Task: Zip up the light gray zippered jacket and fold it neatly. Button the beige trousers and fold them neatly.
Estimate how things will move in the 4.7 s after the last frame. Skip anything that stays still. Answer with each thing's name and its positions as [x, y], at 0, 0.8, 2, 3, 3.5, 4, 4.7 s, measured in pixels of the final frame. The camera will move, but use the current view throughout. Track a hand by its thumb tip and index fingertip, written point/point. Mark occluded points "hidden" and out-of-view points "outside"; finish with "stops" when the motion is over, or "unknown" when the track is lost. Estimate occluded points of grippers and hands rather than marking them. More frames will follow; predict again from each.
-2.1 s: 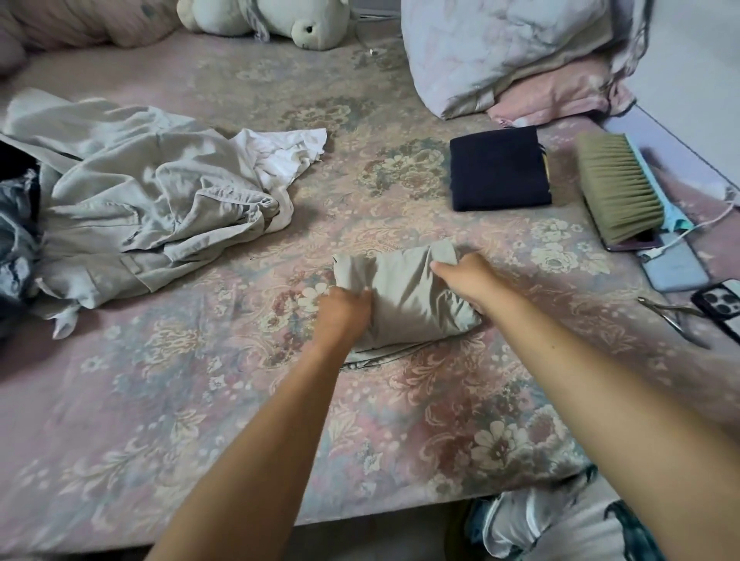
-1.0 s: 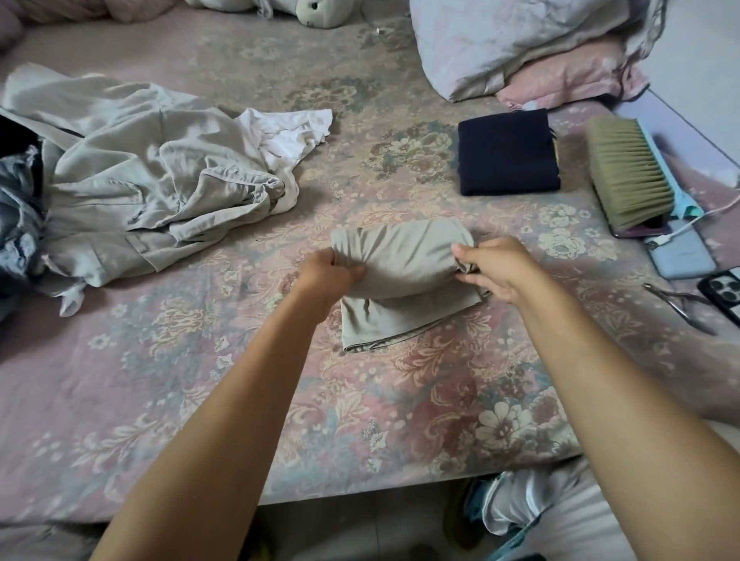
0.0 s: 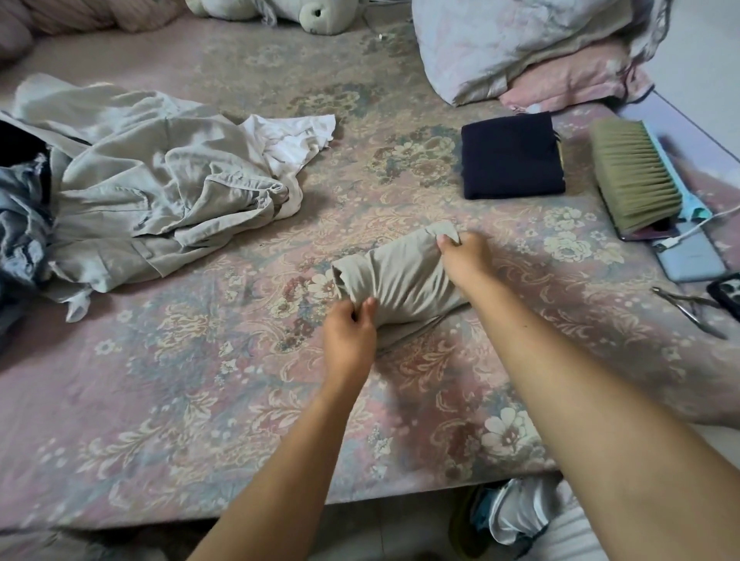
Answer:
light gray folded jacket: [401, 281] [403, 284] [401, 281] [520, 114] [504, 148] stops
beige trousers: [156, 185] [156, 185] [156, 185] [156, 185] [156, 185] [156, 185] [202, 192]
left hand: [371, 301]/[363, 326] [341, 272]/[347, 288] [431, 343]/[394, 279] [453, 144]/[490, 96] [480, 182]/[505, 144] [303, 270]/[288, 252] [220, 328]/[210, 301]
right hand: [444, 237]/[442, 251] [455, 234]/[453, 249] [428, 350]/[421, 282] [578, 115]/[557, 98] [522, 165]/[516, 136] [363, 256]/[359, 234] [273, 219]/[263, 213]

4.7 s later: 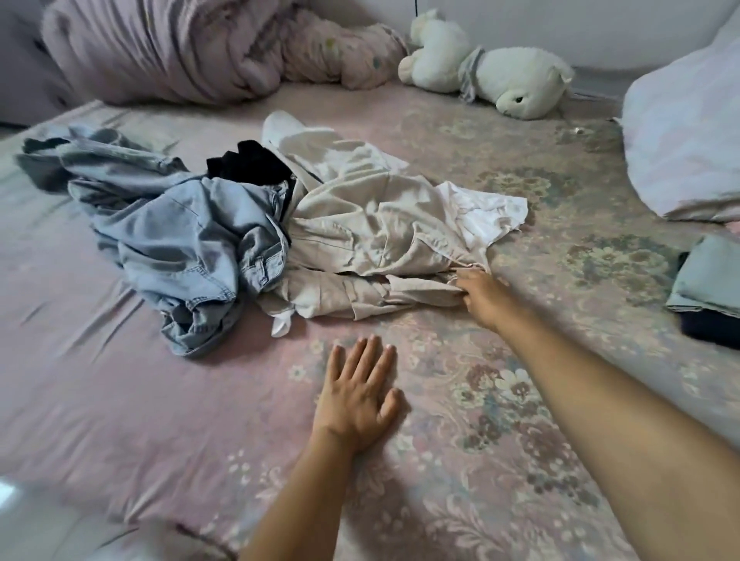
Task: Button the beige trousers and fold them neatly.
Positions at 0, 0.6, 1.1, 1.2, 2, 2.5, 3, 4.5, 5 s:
beige trousers: [364, 231] [392, 270] [392, 281] [394, 282] [438, 192] outside outside outside [552, 85]
left hand: [395, 391]/[385, 355] [389, 363]/[365, 340] [368, 349]/[359, 343] [362, 357]/[358, 349] [345, 170]/[354, 136] unknown
right hand: [466, 293]/[453, 283] [570, 453]/[545, 432] [398, 340]/[400, 318] [380, 334]/[385, 316] outside unknown

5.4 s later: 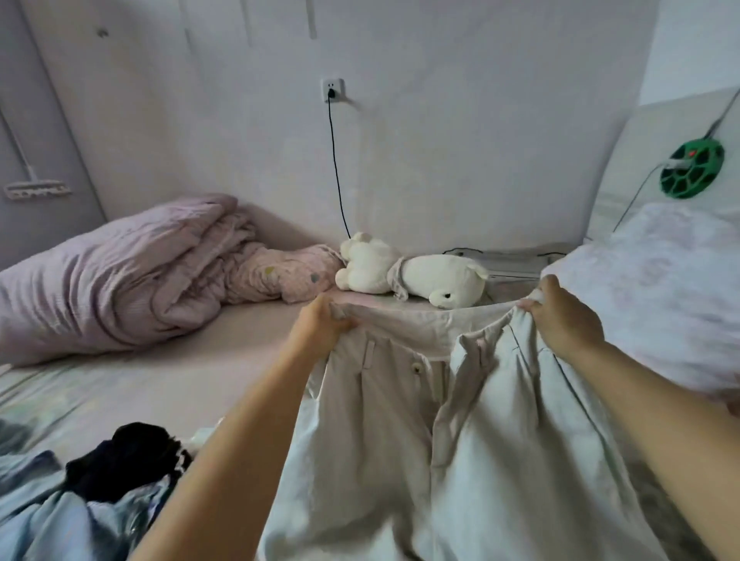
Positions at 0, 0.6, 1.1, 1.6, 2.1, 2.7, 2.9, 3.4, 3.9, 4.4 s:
beige trousers: [445, 451] [425, 514] [431, 519] [443, 531] [442, 540] [453, 551] [452, 554] outside outside [455, 553]
left hand: [358, 318]/[333, 319] [417, 421]/[412, 397] [424, 427]/[421, 416] [447, 472]/[419, 420] [455, 489]/[418, 422] [439, 525]/[429, 499] [440, 530]/[427, 497] [441, 532]/[430, 491] [439, 531]/[427, 497] [447, 479]/[417, 453]
right hand: [523, 296]/[539, 298] [410, 413]/[424, 401] [443, 424]/[449, 399] [449, 452]/[437, 458] [438, 478]/[437, 480] [433, 479]/[436, 479] [430, 480]/[431, 478] [436, 482]/[438, 483] [431, 459]/[433, 459] [431, 454]/[431, 452]

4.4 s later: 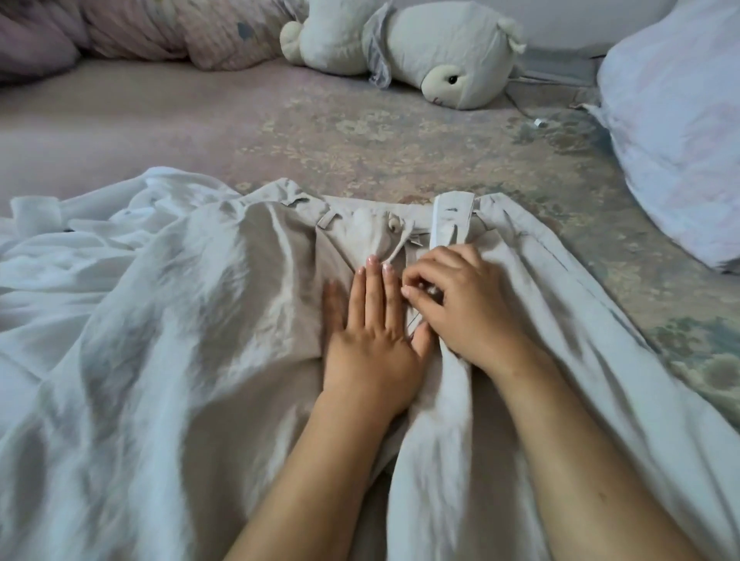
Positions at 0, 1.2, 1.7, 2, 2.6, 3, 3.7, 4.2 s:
beige trousers: [416, 422] [397, 358] [403, 356] [402, 359] [404, 357] [403, 361] [402, 362] [403, 367]
left hand: [420, 325]/[376, 286] [422, 204]/[397, 217] [390, 212]/[397, 217] [401, 213]/[406, 212] [401, 185]/[396, 198] [410, 209]/[406, 219] [399, 217]/[380, 204] [398, 216]/[379, 206]
right hand: [401, 287]/[402, 286] [427, 239]/[434, 226] [418, 236]/[407, 221] [419, 234]/[404, 226] [422, 220]/[420, 232] [417, 223]/[419, 225] [414, 228]/[414, 227] [422, 225]/[418, 227]

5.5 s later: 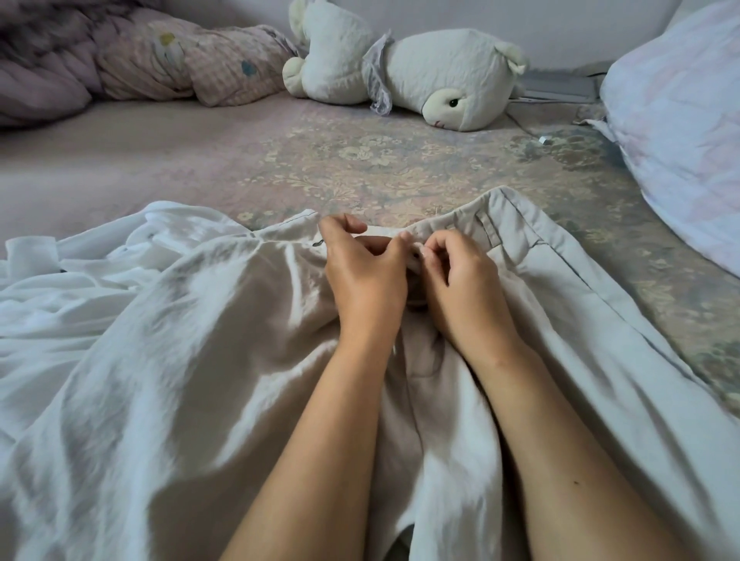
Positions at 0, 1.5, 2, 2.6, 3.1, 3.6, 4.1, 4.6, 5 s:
beige trousers: [416, 405] outside hidden hidden hidden hidden outside hidden hidden
left hand: [404, 235]/[366, 232] [416, 474]/[375, 397] unknown
right hand: [421, 247]/[424, 259] [597, 535]/[590, 445] unknown

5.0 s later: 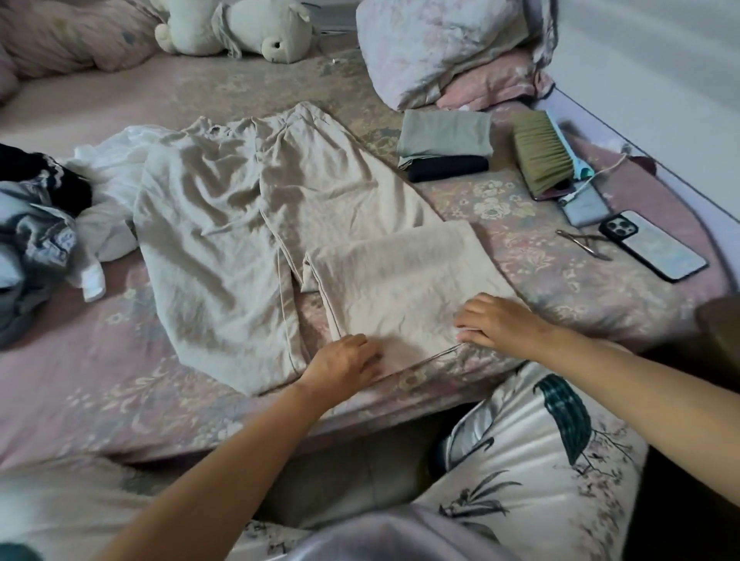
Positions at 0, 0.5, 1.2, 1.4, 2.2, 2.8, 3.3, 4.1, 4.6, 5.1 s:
beige trousers: [295, 249] [296, 249] [302, 273] [311, 286] [296, 260] [285, 234] [280, 237] [281, 229] [277, 238] [279, 237]
left hand: [384, 369]/[372, 363] [377, 338]/[373, 346] [382, 398]/[388, 340] [393, 458]/[402, 392] [355, 373]/[359, 362] [295, 248]/[293, 237] [293, 240]/[286, 241] [350, 244]/[334, 226] [357, 272]/[344, 258] [374, 329]/[364, 301]
right hand: [457, 336]/[458, 327] [424, 340]/[418, 323] [598, 329]/[537, 284] [628, 354]/[571, 320] [581, 306]/[572, 309] [396, 214]/[397, 199] [392, 218]/[395, 206] [407, 197]/[414, 200] [419, 198]/[425, 195] [413, 258]/[409, 241]

